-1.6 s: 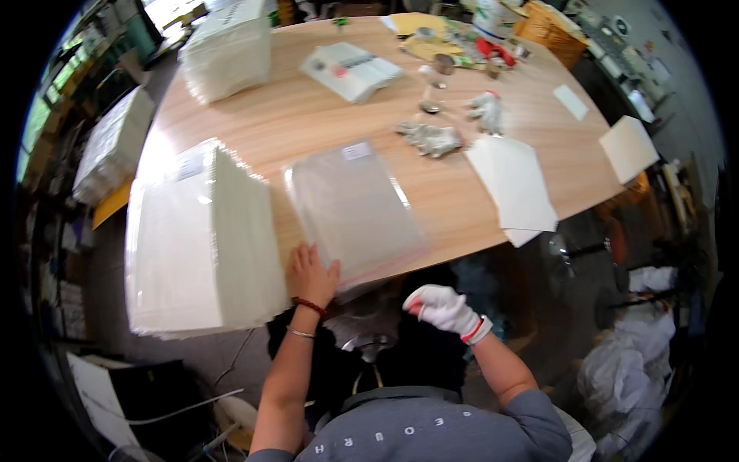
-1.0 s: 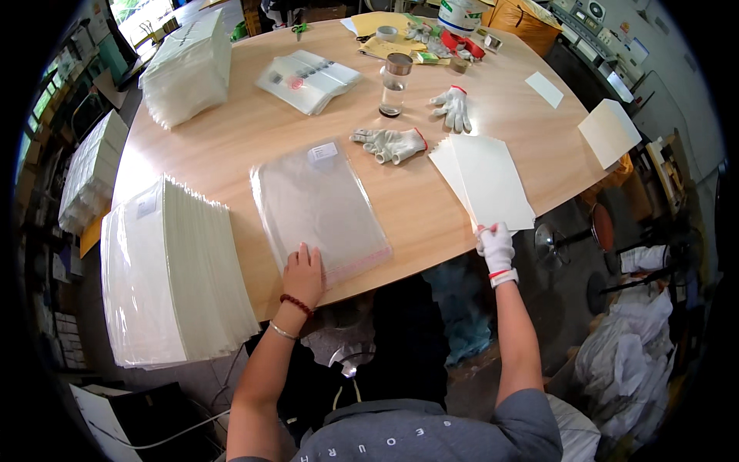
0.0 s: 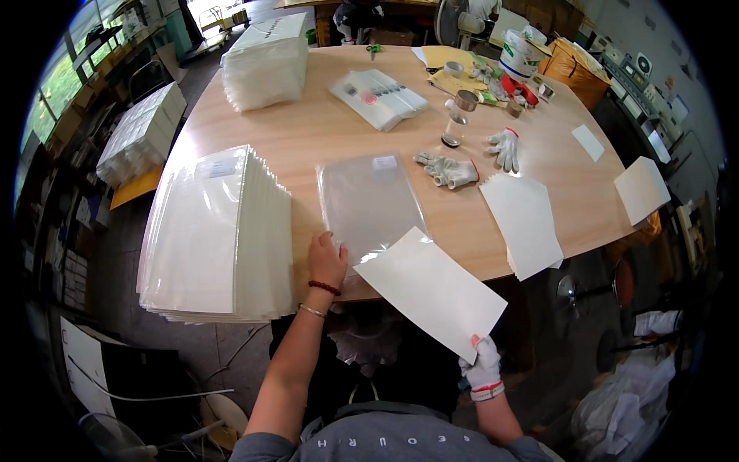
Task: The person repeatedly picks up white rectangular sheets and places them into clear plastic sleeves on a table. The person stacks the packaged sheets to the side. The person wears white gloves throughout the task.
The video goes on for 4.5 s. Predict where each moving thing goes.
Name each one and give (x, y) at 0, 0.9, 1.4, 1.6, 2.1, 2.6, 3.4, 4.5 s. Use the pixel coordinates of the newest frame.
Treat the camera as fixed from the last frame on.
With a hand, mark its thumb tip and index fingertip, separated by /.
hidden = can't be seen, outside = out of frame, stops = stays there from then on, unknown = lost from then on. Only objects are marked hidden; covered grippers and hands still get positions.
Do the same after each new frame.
white rectangular sheet: (433, 291) (391, 245) (391, 247) (389, 250) (388, 250) (389, 257) (188, 216) (193, 232)
clear plastic sleeve: (372, 214) (393, 250) (393, 252) (390, 254) (387, 255) (387, 258) (188, 215) (193, 232)
left hand: (341, 242)/(338, 243) (403, 324)/(405, 317) (362, 326)/(373, 325) (351, 321)/(366, 322) (336, 325)/(337, 310) (348, 317)/(339, 317) (133, 287)/(136, 281) (348, 290)/(348, 281)
right hand: (476, 335)/(471, 334) (413, 306)/(406, 304) (374, 329)/(376, 325) (388, 315)/(389, 315) (472, 320)/(474, 310) (440, 299)/(446, 302) (260, 287)/(251, 271) (560, 250)/(551, 249)

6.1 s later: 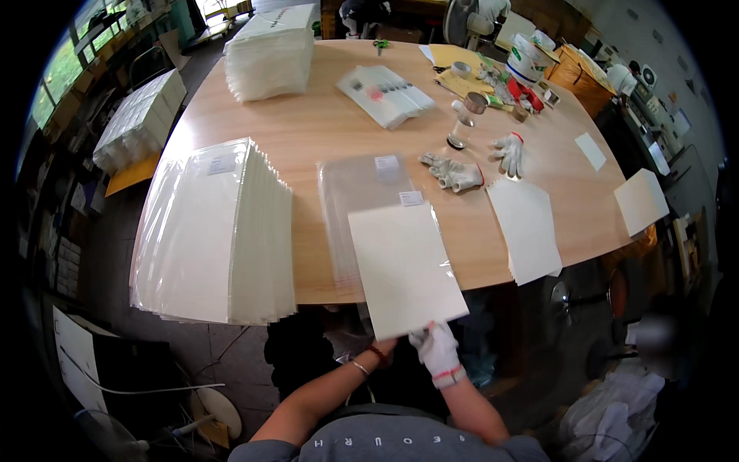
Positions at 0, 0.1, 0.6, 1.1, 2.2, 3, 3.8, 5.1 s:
white rectangular sheet: (405, 270) (404, 246) (403, 246) (398, 250) (386, 267) (192, 228) stops
clear plastic sleeve: (403, 261) (403, 250) (403, 251) (399, 255) (386, 267) (192, 228) stops
white rectangular sheet: (527, 229) (527, 229) (527, 229) (527, 229) (527, 229) (527, 229) (530, 227) (428, 298)
left hand: (404, 321)/(405, 316) (401, 317)/(404, 312) (364, 322)/(371, 323) (347, 318)/(356, 319) (352, 314)/(349, 309) (130, 316)/(124, 304) (357, 277)/(363, 266) (399, 283)/(399, 273)
right hand: (434, 321)/(429, 315) (429, 303)/(424, 298) (370, 327)/(373, 323) (511, 336)/(510, 333) (423, 316)/(421, 302) (365, 274)/(351, 279) (563, 265)/(554, 263) (462, 347)/(455, 347)

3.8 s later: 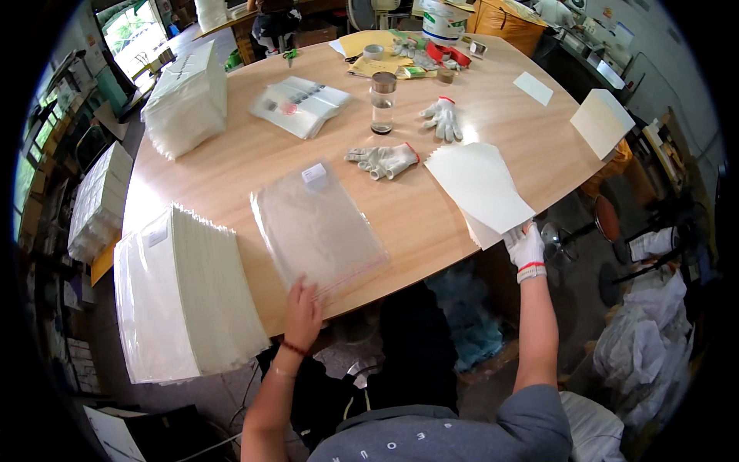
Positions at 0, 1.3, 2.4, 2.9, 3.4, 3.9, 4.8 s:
white rectangular sheet: (485, 188) (389, 298) (351, 257) (352, 255) (352, 263) (328, 288) (153, 300)
clear plastic sleeve: (319, 229) (326, 234) (353, 261) (353, 259) (352, 263) (328, 288) (153, 300)
left hand: (314, 296)/(315, 284) (362, 288)/(360, 278) (342, 336)/(342, 332) (318, 343)/(316, 327) (324, 325)/(318, 330) (303, 348)/(299, 344) (213, 385)/(207, 382)
right hand: (533, 217)/(523, 217) (441, 336)/(434, 338) (345, 343)/(346, 341) (457, 306)/(456, 296) (413, 287)/(422, 289) (391, 319)/(383, 305) (497, 250)/(498, 248)

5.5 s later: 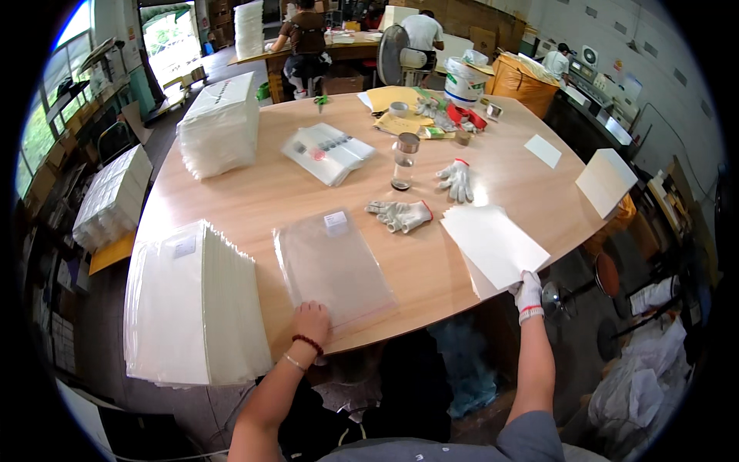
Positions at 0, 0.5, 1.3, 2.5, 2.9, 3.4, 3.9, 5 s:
white rectangular sheet: (497, 245) (397, 339) (386, 323) (360, 297) (362, 298) (359, 303) (357, 307) (158, 297)
clear plastic sleeve: (333, 270) (330, 271) (331, 274) (363, 301) (364, 302) (360, 307) (356, 307) (158, 297)
left hand: (323, 315)/(321, 311) (311, 305)/(309, 300) (336, 318)/(331, 314) (360, 367)/(361, 362) (335, 371)/(349, 369) (324, 374)/(334, 376) (333, 376)/(330, 374) (114, 353)/(114, 346)
right hand: (524, 269)/(522, 267) (461, 348)/(451, 342) (437, 362)/(429, 360) (396, 349)/(388, 345) (343, 376)/(344, 371) (488, 381)/(491, 377) (419, 343)/(419, 342) (216, 345)/(209, 341)

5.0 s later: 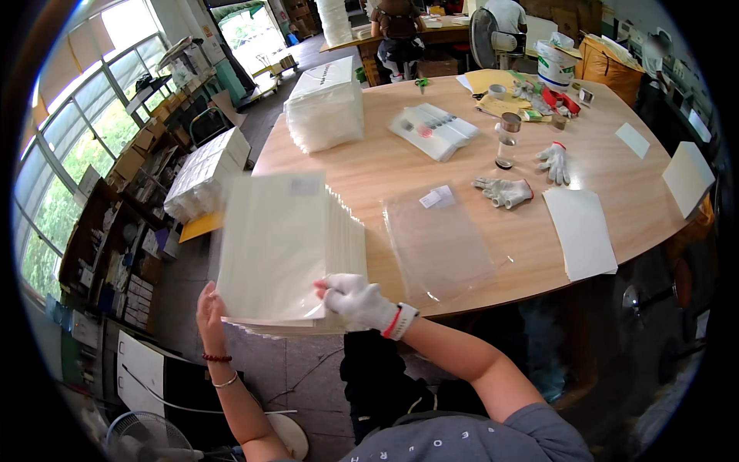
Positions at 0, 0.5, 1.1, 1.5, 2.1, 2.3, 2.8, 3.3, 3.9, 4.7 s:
white rectangular sheet: (582, 232) (582, 232) (583, 231) (588, 230) (496, 322) (502, 304) (483, 315) (468, 266) (465, 269) (464, 272)
clear plastic sleeve: (441, 246) (441, 246) (444, 235) (442, 245) (440, 241) (438, 239) (444, 251) (469, 271) (466, 275) (463, 276)
left hand: (212, 296)/(214, 291) (292, 354)/(289, 349) (454, 263)/(450, 260) (449, 294)/(447, 293) (429, 288)/(431, 286) (412, 283)/(409, 281) (460, 306)/(467, 297) (465, 332)/(466, 328) (429, 338)/(441, 342) (433, 340)/(429, 337)
right hand: (327, 291)/(320, 289) (544, 286)/(543, 285) (576, 280)/(583, 275) (611, 254)/(609, 260) (550, 329)/(542, 324) (547, 335)/(542, 328) (524, 360)/(517, 362) (494, 314)/(488, 311) (441, 347)/(443, 343) (515, 319)/(514, 319)

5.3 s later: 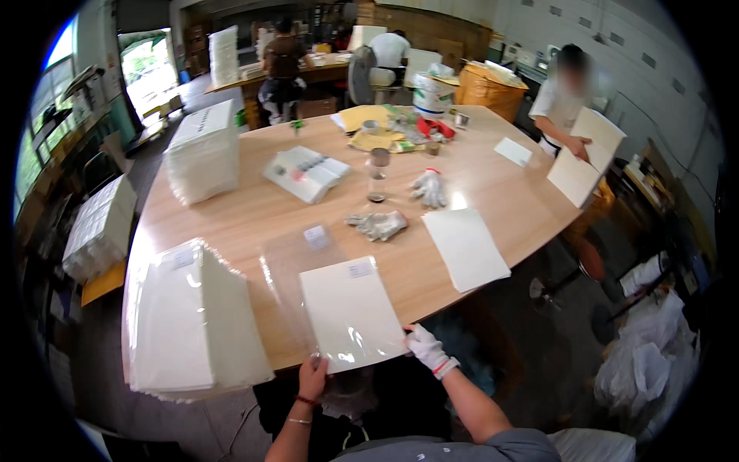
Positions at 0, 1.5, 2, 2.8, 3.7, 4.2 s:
white rectangular sheet: (352, 313) (169, 319) stops
clear plastic sleeve: (352, 313) (169, 319) stops
white rectangular sheet: (466, 248) (468, 248) (472, 246) (460, 260) (383, 346) (380, 337)
left hand: (326, 359)/(328, 359) (300, 401)/(299, 397) (323, 364)/(324, 358) (310, 313)/(309, 313) (305, 319)/(303, 313) (338, 335)/(340, 328)
right hand: (405, 340)/(404, 331) (461, 297)/(464, 289) (470, 287)/(473, 287) (490, 288)/(480, 299) (450, 354)/(441, 349) (438, 369)/(432, 366)

